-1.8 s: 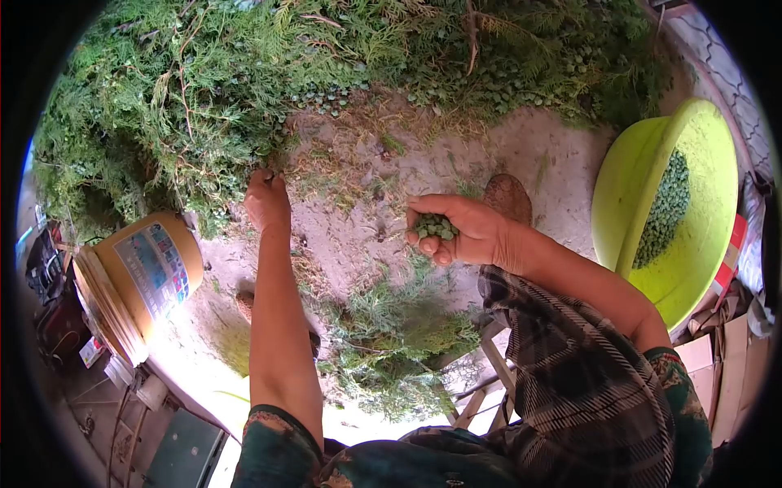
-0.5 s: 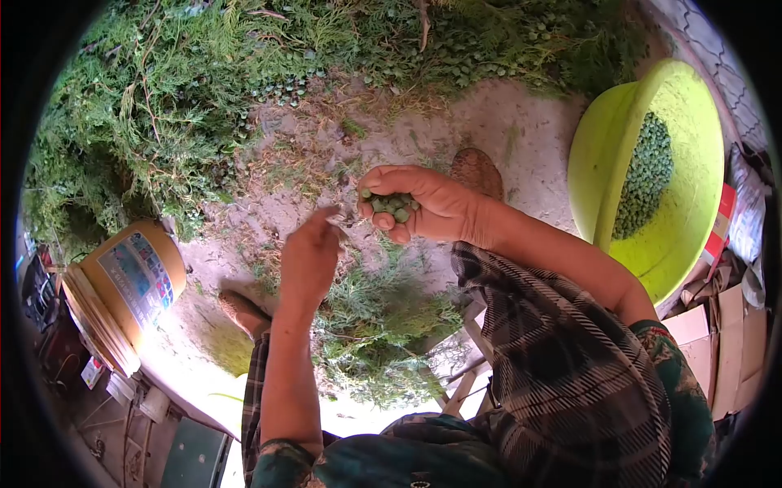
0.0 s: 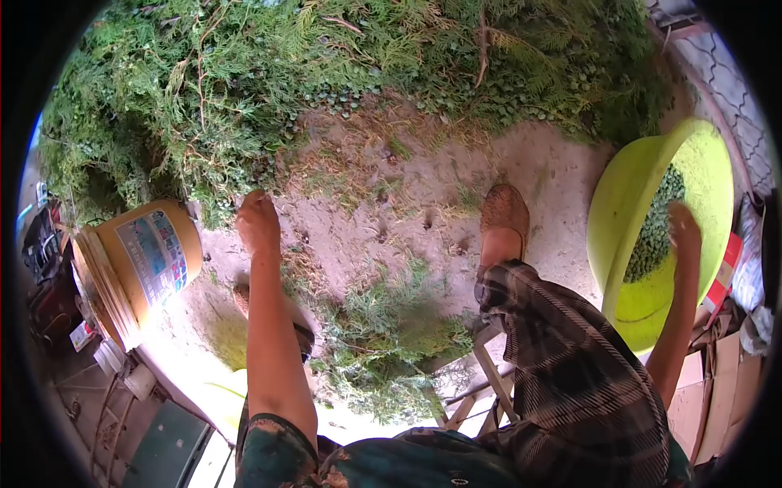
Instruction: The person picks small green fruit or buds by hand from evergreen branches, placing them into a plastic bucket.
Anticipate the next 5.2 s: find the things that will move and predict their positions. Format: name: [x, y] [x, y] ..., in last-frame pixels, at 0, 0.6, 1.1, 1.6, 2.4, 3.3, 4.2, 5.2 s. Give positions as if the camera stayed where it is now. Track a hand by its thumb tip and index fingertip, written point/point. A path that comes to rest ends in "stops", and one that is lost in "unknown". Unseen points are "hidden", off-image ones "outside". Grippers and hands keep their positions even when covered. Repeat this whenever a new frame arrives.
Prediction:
handful of small green cones: hidden hidden hidden [417, 244] hidden [427, 211] [432, 229] [421, 221]
small evergreen sprig: hidden hidden hidden hidden [385, 229] [369, 271] hidden hidden
left hand: [265, 197]/[262, 191] [306, 229]/[301, 217] [286, 204]/[280, 204] [250, 189]/[236, 186] [386, 220]/[388, 217] [368, 269]/[375, 260] [252, 198]/[258, 192] [364, 210]/[382, 212]
right hand: [683, 211]/[677, 209] [421, 209]/[417, 215] [410, 226]/[409, 247] [414, 224]/[408, 244] [393, 225]/[394, 237] [426, 206]/[411, 207] [421, 203]/[421, 223] [399, 213]/[392, 218]

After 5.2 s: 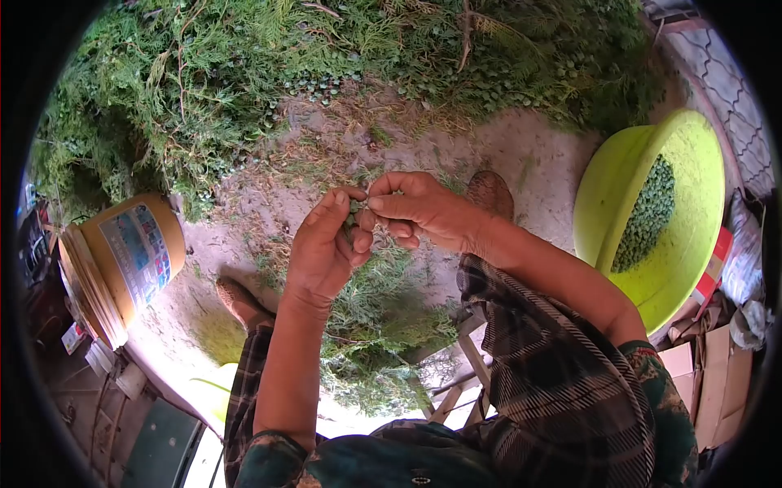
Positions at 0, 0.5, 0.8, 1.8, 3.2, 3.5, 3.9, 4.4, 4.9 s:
handful of small green cones: [400, 208] [394, 204] [409, 207] [409, 217] [418, 208] [424, 212] [426, 208] [425, 203] [419, 205]
left hand: [340, 197]/[359, 199] [385, 239]/[393, 190] [346, 274]/[361, 234] [230, 196]/[243, 174] [255, 165]/[252, 160] [260, 161]/[257, 159] [318, 139]/[313, 134] [269, 120]/[258, 113] [284, 159]/[280, 145]
right hand: [376, 199]/[370, 205] [395, 172]/[381, 188] [394, 179]/[391, 204] [393, 192]/[396, 214] [410, 186]/[403, 202] [415, 187]/[408, 204] [416, 184]/[407, 200] [420, 177]/[409, 192] [412, 177]/[400, 193]

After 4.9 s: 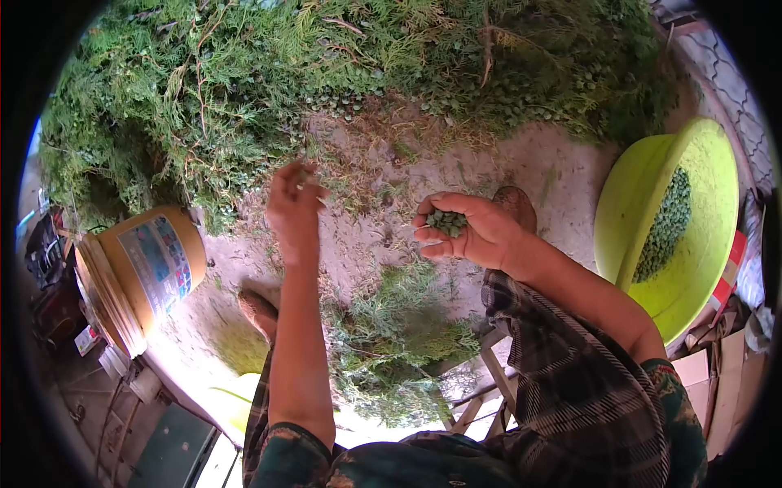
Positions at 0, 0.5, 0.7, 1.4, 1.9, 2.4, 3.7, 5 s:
left hand: [310, 176]/[305, 163] [302, 139]/[288, 136] [306, 154]/[293, 147] [331, 175]/[329, 163] [309, 130]/[300, 125] [417, 219]/[409, 193] [400, 224]/[379, 206] [435, 233]/[429, 222]
right hand: [439, 196]/[427, 211] [438, 202]/[427, 217] [439, 201]/[428, 216] [430, 206]/[417, 223] [692, 199]/[687, 194] [413, 200]/[401, 192] [421, 222]/[418, 221] [419, 210]/[422, 227]

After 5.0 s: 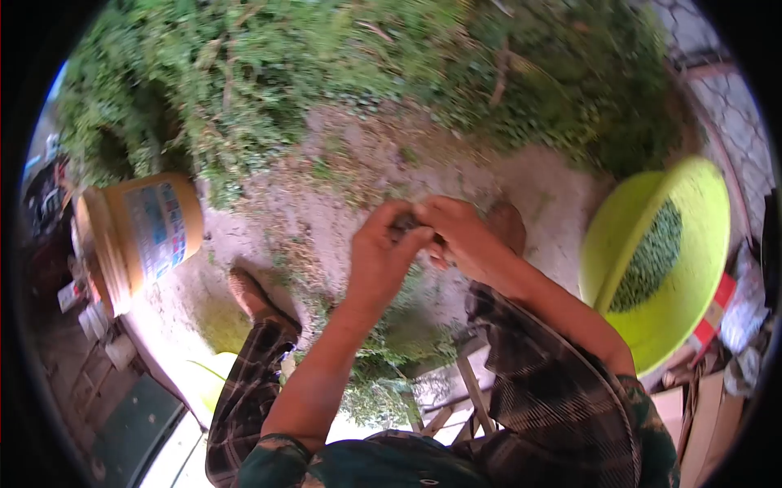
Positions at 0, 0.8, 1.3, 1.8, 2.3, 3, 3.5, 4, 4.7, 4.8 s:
handful of small green cones: hidden [418, 230] [418, 233] [432, 242] [436, 242] [438, 228] [407, 217] [374, 262] [402, 243] [413, 229]
left hand: [429, 231]/[426, 221] [265, 167]/[257, 158] [287, 211]/[290, 207] [290, 195]/[290, 196] [289, 145]/[276, 145] [314, 190]/[322, 154] [373, 236]/[379, 186] [311, 246]/[326, 225] [333, 236]/[334, 219] [328, 235]/[329, 216]
right hand: [417, 209]/[418, 225] [427, 229]/[410, 233] [421, 239]/[406, 236] [427, 220]/[424, 236] [429, 219]/[426, 234] [421, 202]/[416, 220] [408, 178]/[394, 193] [358, 276]/[354, 255] [389, 223]/[378, 227] [404, 206]/[387, 218]

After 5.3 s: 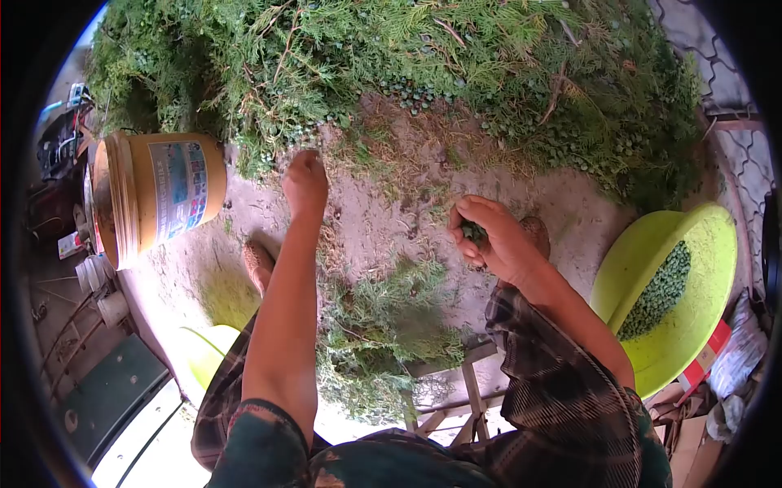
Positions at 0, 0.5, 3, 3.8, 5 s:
handful of small green cones: [473, 232] [470, 233] hidden [709, 305] hidden
left hand: [317, 159]/[315, 154] [313, 146]/[307, 143] [235, 308]/[257, 278] [297, 267]/[295, 261] [306, 147]/[301, 145]
right hand: [465, 199]/[462, 227] [461, 203]/[459, 227] [488, 217]/[473, 238] [728, 284]/[713, 285] [461, 233]/[457, 239]

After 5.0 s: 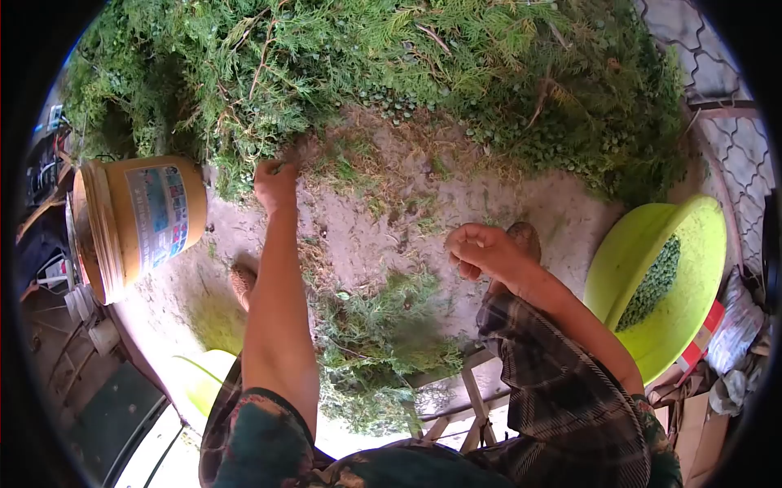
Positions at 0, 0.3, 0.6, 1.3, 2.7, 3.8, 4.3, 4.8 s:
handful of small green cones: hidden [317, 199] [395, 198] [493, 218] [494, 242] [485, 232] [489, 237] [484, 231]
left hand: [287, 165]/[281, 163] [298, 198]/[315, 175] [353, 180]/[398, 163] [476, 246]/[509, 173] [381, 189]/[376, 166] [410, 160]/[408, 149] [420, 107]/[400, 102] [396, 134]/[416, 121]
right hand: [454, 246]/[450, 252] [441, 235]/[438, 241] [467, 193]/[446, 197] [510, 173]/[475, 174] [491, 203]/[455, 227] [484, 203]/[464, 208] [483, 216]/[478, 230] [482, 209]/[467, 218]

